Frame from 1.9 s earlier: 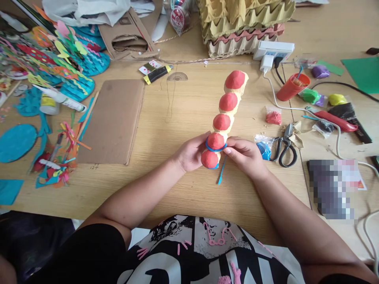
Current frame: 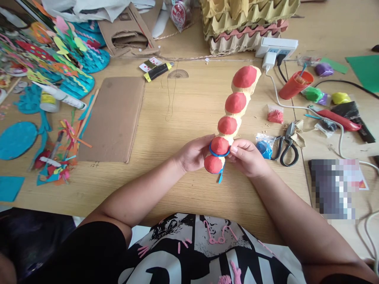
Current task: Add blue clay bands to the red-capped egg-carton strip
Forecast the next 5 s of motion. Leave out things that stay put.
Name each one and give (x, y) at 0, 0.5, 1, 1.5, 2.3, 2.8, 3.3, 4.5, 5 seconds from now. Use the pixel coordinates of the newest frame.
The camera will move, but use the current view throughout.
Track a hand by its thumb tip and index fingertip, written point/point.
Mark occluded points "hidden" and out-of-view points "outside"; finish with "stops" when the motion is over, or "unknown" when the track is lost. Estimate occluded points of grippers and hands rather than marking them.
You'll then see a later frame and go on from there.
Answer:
red-capped egg-carton strip: (228, 125) (226, 121) (224, 119) (228, 116) (226, 117) (228, 117) (227, 118) stops
left hand: (218, 132)/(222, 144) (217, 130)/(225, 140) (214, 128)/(223, 134) (217, 133)/(226, 135) (222, 141)/(225, 137) (217, 138)/(222, 136) (214, 131)/(218, 141) stops
right hand: (230, 148)/(233, 156) (234, 141)/(228, 151) (225, 148)/(223, 142) (229, 143)/(227, 139) (229, 142)/(228, 139) (232, 145)/(228, 141) (234, 140)/(227, 142) (229, 145)/(225, 144) (232, 142)/(225, 147)

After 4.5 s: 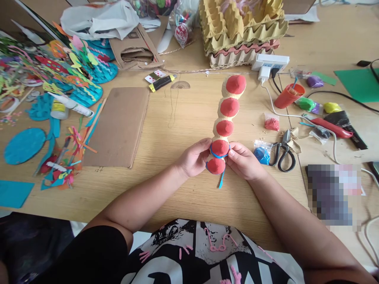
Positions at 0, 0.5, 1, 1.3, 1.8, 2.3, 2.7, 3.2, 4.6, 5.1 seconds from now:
red-capped egg-carton strip: (224, 128) (225, 129) (226, 130) (224, 129) (219, 127) (214, 125) (214, 123) hidden (215, 125) (214, 123)
thin blue sculpting tool: (221, 179) (221, 179) (221, 179) (221, 179) (221, 179) (221, 179) (226, 171) (258, 161) (236, 151) (242, 152)
right hand: (228, 151)/(224, 151) (231, 149)/(225, 153) (232, 146)/(228, 153) (231, 145)/(227, 153) (210, 211)/(203, 214) (194, 283)/(181, 269) (232, 167)/(229, 165) (262, 164)/(250, 163) (225, 150)/(226, 152) (226, 150)/(229, 153)

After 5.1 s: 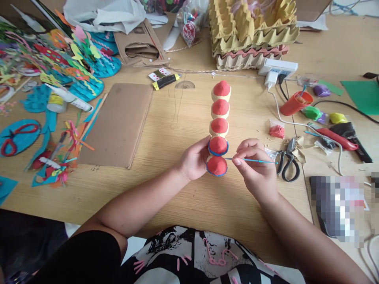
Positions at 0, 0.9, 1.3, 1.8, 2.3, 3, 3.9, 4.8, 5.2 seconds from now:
red-capped egg-carton strip: (220, 127) (225, 128) (226, 128) (227, 129) (231, 133) (231, 136) (233, 139) (235, 143) (234, 144)
thin blue sculpting tool: (249, 160) (250, 164) (249, 168) (248, 171) (257, 170) (250, 170) (253, 173) (250, 178) (250, 177)
left hand: (211, 135)/(217, 139) (215, 135)/(221, 143) (216, 135)/(222, 144) (215, 136)/(220, 145) (218, 136)/(222, 146) (221, 137)/(225, 149) (222, 142)/(222, 152) (226, 145)/(224, 156) (226, 146)/(224, 156)
right hand: (231, 157)/(234, 160) (229, 161)/(230, 162) (227, 161)/(229, 162) (227, 164)/(228, 162) (234, 166)/(237, 166) (228, 166)/(231, 164) (233, 166)/(237, 169) (231, 166)/(235, 171) (232, 167)/(233, 171)

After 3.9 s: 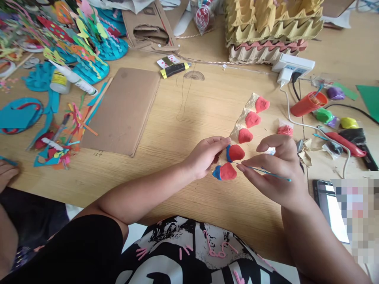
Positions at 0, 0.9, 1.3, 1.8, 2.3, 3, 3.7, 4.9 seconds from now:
left hand: (230, 137)/(229, 148) (234, 141)/(231, 152) (234, 142)/(231, 152) (235, 142)/(232, 153) (237, 144)/(233, 156) (239, 145)/(235, 157) (237, 146)/(235, 157) (237, 148)/(235, 158)

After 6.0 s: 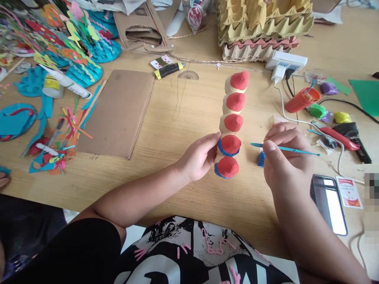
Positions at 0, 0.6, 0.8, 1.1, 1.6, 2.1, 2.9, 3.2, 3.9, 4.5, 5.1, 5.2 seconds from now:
thin blue sculpting tool: (284, 149) (267, 167) (266, 169) (265, 170) (263, 174) (268, 176) (267, 176) (267, 175) (270, 175) (273, 173) (273, 171) (271, 168)
left hand: (221, 131)/(221, 142) (224, 128)/(229, 142) (225, 130)/(226, 143) (226, 129)/(226, 142) (222, 129)/(228, 143) (220, 130)/(227, 141) (223, 130)/(228, 142) (223, 129)/(229, 142) (223, 131)/(230, 143) (222, 130)/(227, 143) (227, 135)/(228, 147) (229, 139)/(225, 151)
right hand: (261, 144)/(261, 146) (240, 160)/(244, 160) (239, 160)/(242, 161) (237, 161)/(242, 162) (237, 162)/(242, 164) (242, 164)/(247, 166) (239, 163)/(244, 165) (239, 162)/(245, 165) (239, 160)/(248, 165) (244, 163)/(251, 165) (247, 164)/(251, 167) (249, 165)/(251, 168)

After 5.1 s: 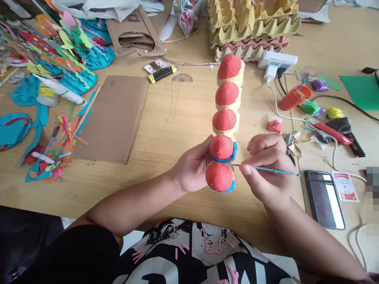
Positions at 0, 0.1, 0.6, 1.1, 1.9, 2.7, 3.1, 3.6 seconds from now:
red-capped egg-carton strip: (226, 121) (224, 120) (228, 126) (229, 129) stops
thin blue sculpting tool: (264, 169) (262, 166) (261, 176) (264, 180) (264, 179) (269, 181) (266, 178) (266, 176)
left hand: (220, 136)/(222, 147) (222, 139)/(218, 151) (226, 145)/(224, 154) (226, 148)/(221, 158) (226, 151)/(219, 157) (228, 154)/(222, 161) (227, 151)/(228, 158) (226, 148)/(223, 158)
right hand: (239, 163)/(244, 166) (241, 164)/(243, 166) (232, 170)/(241, 173) (235, 170)/(245, 177) (239, 168)/(250, 178) (241, 169)/(252, 178) (239, 169)/(250, 176) (242, 166)/(251, 174)

